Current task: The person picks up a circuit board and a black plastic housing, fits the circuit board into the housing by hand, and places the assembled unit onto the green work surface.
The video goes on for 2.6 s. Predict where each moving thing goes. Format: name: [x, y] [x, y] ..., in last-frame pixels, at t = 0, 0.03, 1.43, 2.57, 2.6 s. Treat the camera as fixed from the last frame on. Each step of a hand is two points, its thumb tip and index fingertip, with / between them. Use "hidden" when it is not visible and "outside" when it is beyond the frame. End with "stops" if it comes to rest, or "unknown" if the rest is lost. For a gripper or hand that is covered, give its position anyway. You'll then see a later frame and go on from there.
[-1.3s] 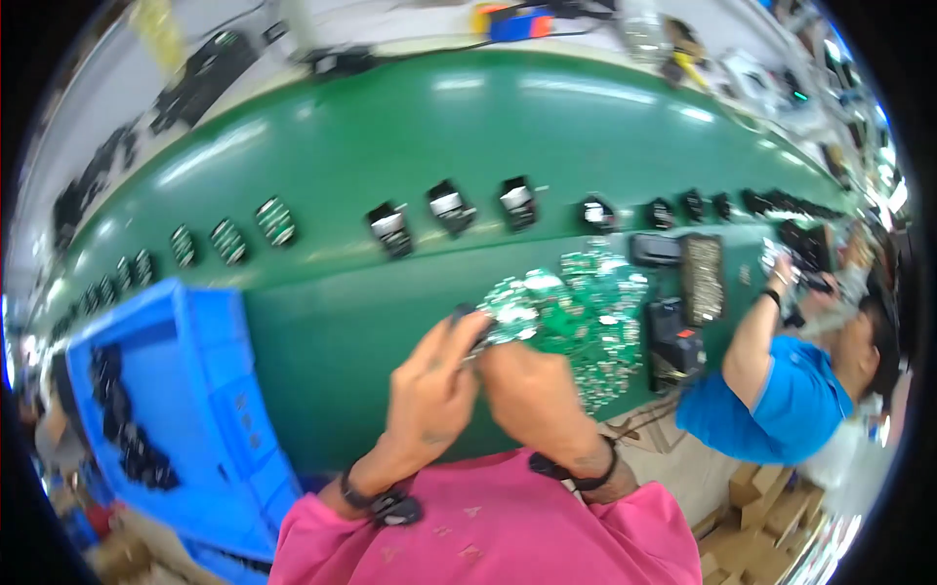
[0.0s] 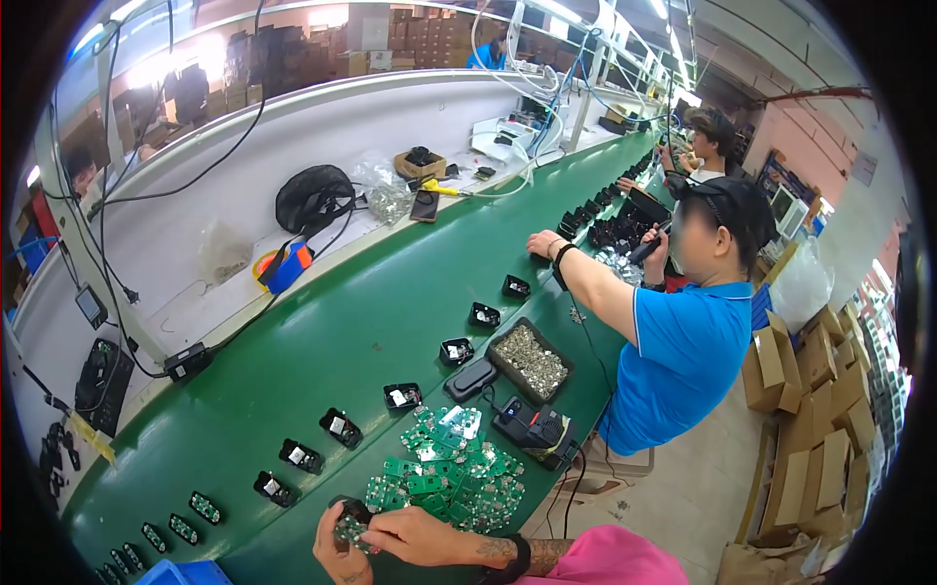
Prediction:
black plastic housing: [351, 518] [351, 519] [368, 525] [386, 521] [384, 519]
small green circuit board: [351, 532] [351, 533] [369, 527] hidden hidden
left hand: [356, 531]/[336, 508] [355, 531]/[336, 508] [363, 529]/[350, 505] [381, 534]/[367, 512] [382, 534]/[367, 511]
right hand: [366, 539]/[377, 543] [366, 541]/[376, 544] [381, 526]/[354, 496] [390, 526]/[370, 502] [388, 525]/[369, 497]

